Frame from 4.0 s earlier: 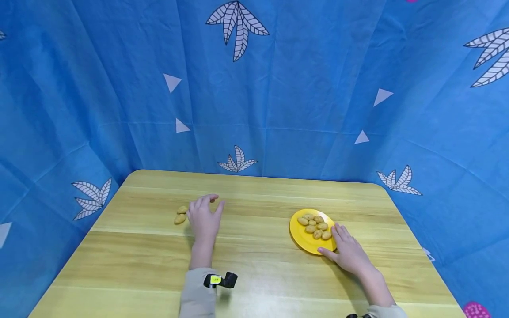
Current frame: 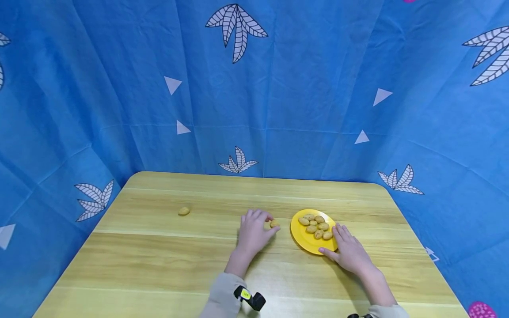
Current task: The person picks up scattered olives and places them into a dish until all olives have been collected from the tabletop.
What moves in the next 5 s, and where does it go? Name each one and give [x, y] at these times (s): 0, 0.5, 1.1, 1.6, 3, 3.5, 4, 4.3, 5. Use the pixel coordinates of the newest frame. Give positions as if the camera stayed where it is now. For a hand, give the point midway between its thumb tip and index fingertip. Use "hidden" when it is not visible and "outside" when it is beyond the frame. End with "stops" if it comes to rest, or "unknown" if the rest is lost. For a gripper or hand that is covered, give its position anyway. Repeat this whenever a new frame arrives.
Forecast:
yellow-green olive: [274, 223] [294, 233] [301, 231] stops
left hand: [277, 223] [296, 232] [303, 230] [306, 228] [285, 217] [258, 204] [224, 198] [205, 198] [189, 208]

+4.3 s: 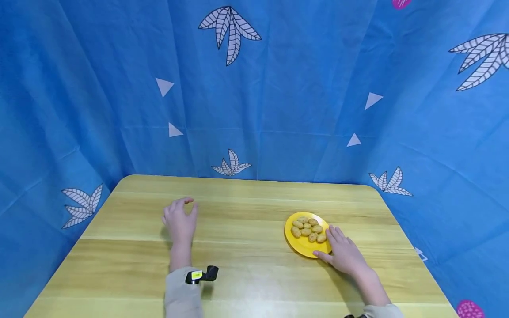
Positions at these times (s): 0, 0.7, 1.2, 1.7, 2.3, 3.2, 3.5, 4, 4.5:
yellow-green olive: [176, 216] [175, 216] [175, 216] [178, 211] [205, 205] [259, 222] [274, 230] [297, 239] [304, 240]
left hand: [198, 202] [182, 212] [179, 213] [183, 209] [210, 204] [263, 221] [277, 228] [300, 237] [307, 239]

